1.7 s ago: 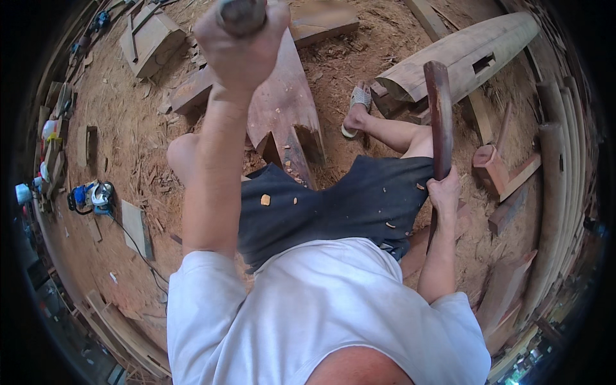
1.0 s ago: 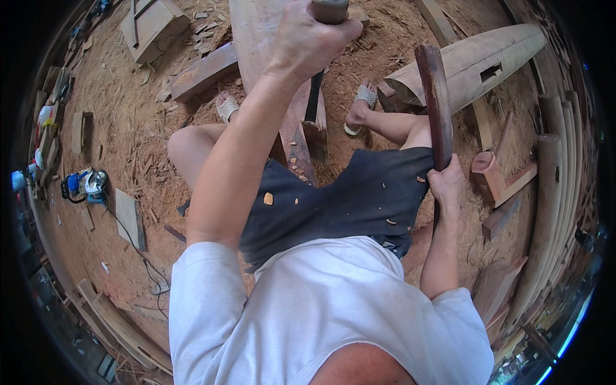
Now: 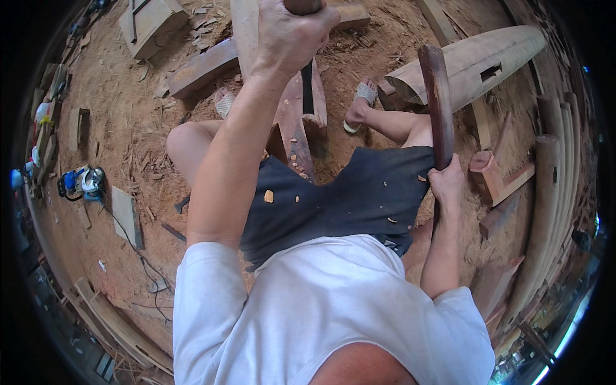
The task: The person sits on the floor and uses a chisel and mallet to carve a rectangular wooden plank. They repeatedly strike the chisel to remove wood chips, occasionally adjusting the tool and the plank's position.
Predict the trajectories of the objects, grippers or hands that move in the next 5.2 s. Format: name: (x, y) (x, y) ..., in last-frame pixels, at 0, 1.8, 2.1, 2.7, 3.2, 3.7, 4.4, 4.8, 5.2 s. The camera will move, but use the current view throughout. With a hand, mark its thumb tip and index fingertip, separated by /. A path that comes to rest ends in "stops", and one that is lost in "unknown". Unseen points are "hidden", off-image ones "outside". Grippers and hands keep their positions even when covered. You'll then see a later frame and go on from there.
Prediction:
long dark wooden mallet club: (442, 132) (442, 135) (441, 132) (441, 135) (442, 134) (442, 134) (430, 63) hidden (565, 53)
long chisel with metal-capped handle: (306, 60) (335, 81) (337, 79) (341, 81) (343, 82) (343, 82) (327, 79) (322, 67) (323, 66)
left hand: (334, 11)/(321, 13) (386, 51)/(373, 48) (389, 52)/(376, 48) (394, 57)/(381, 53) (397, 58)/(383, 54) (398, 60)/(387, 56) (372, 50)/(360, 42) (363, 31)/(352, 33) (364, 35)/(350, 30)
right hand: (437, 168)/(446, 157) (437, 172)/(446, 161) (437, 169)/(446, 159) (437, 171)/(446, 160) (437, 170)/(446, 161) (438, 171)/(446, 163) (463, 155)/(471, 129) unknown

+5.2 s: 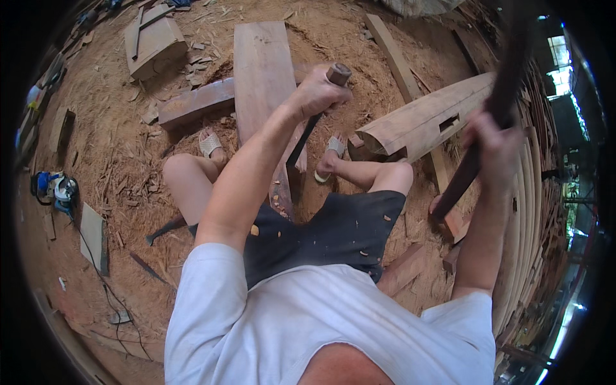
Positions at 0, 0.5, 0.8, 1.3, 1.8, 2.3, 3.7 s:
long dark wooden mallet club: (502, 96) (388, 136) (418, 138) (490, 120) (485, 108) (486, 104) (463, 72)
long chisel with metal-capped handle: (314, 118) (355, 148) (305, 111) (288, 115) (284, 118) (283, 118) (293, 118)
left hand: (349, 95)/(339, 91) (367, 155)/(363, 152) (331, 64)/(324, 71) (307, 71)/(301, 78) (303, 72)/(297, 77) (301, 74)/(295, 84) (315, 84)/(309, 88)
right hand: (476, 110)/(477, 111) (399, 186)/(400, 168) (406, 189)/(412, 173) (451, 141)/(461, 122) (443, 140)/(455, 117) (442, 132)/(456, 107) (434, 54)/(440, 49)

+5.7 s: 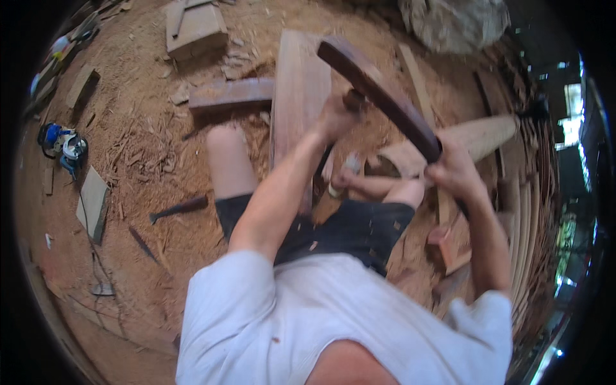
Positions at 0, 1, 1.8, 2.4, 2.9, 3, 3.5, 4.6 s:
long dark wooden mallet club: (399, 116) (519, 73) (395, 120) (393, 123) (512, 83) (446, 133) (496, 105) (414, 201)
long chisel with metal-capped handle: (335, 140) (330, 136) (330, 143) (329, 147) (327, 140) (328, 139) (325, 147) (168, 147)
left hand: (362, 114)/(361, 109) (356, 111)/(355, 107) (354, 111)/(353, 107) (355, 120)/(352, 120) (352, 116)/(349, 110) (352, 117)/(349, 112) (347, 121)/(344, 120) (181, 98)/(171, 100)
right hand: (435, 165)/(432, 144) (506, 65)/(508, 62) (438, 150)/(439, 130) (440, 150)/(438, 132) (498, 78)/(498, 77) (452, 141)/(448, 130) (511, 97)/(517, 88) (399, 227)/(402, 223)

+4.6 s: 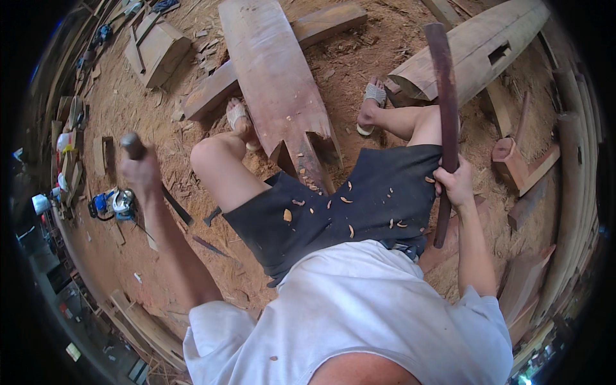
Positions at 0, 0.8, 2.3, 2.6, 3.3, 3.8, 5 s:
long dark wooden mallet club: (449, 130) (465, 112) (452, 140) (463, 132) (448, 86) (396, 21) (366, 118)
long chisel with metal-capped handle: (161, 188) (284, 196) hidden hidden hidden hidden hidden
chisel with wide flared blade: (214, 214) (214, 214) (170, 142) (289, 129) (283, 108) (288, 99) (290, 122)
left hand: (147, 146)/(142, 152) (283, 192)/(275, 191) (119, 79)/(140, 81) (325, 56)/(303, 54) (305, 70)/(296, 69) (282, 52)/(279, 56) (275, 86)/(272, 87)
right hand: (436, 170)/(441, 163) (452, 155)/(459, 155) (434, 174)/(438, 170) (438, 175)/(444, 172) (425, 120)/(440, 89) (410, 74)/(396, 47) (401, 148)/(409, 119)

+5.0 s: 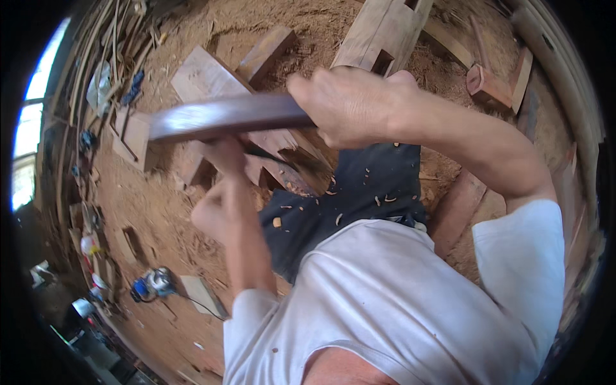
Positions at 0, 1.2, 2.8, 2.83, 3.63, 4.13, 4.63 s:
long dark wooden mallet club: (274, 112) (312, 33) (389, 89) (387, 86) (381, 84) (384, 95) (389, 97)
long chisel with metal-capped handle: hidden hidden (276, 228) (276, 228) (212, 227) (154, 223) (212, 119)
chisel with wide flared blade: (248, 147) (255, 144) (241, 255) (244, 257) (237, 244) (237, 244) hidden
left hand: (228, 126)/(225, 127) (234, 120)/(229, 122) (247, 226)/(240, 225) (252, 227)/(247, 226) (288, 215)/(283, 213) (148, 215)/(146, 214) (189, 74)/(197, 76)
right hand: (317, 118)/(309, 93) (309, 86)/(316, 59) (419, 122)/(410, 98) (419, 120)/(408, 95) (407, 111)/(397, 89) (415, 124)/(410, 108) (415, 130)/(412, 116)

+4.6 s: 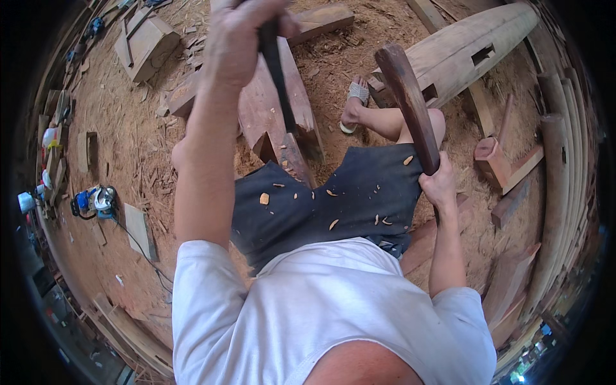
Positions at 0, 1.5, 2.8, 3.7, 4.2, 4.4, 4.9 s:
long dark wooden mallet club: (421, 130) (499, 61) (443, 75) (497, 60) (546, 115) (401, 76) (430, 77)
long chisel with metal-capped handle: (273, 63) (293, 84) (311, 92) (318, 104) (297, 85) (306, 92) (303, 88)
left hand: outside/(278, 3) (313, 40)/(308, 46) (341, 51)/(335, 48) (357, 92)/(354, 85) (317, 45)/(312, 52) (337, 53)/(331, 57) (321, 50)/(319, 49)
right hand: (428, 171)/(432, 157) (466, 58)/(472, 48) (426, 85)/(443, 76) (470, 70)/(478, 56) unknown

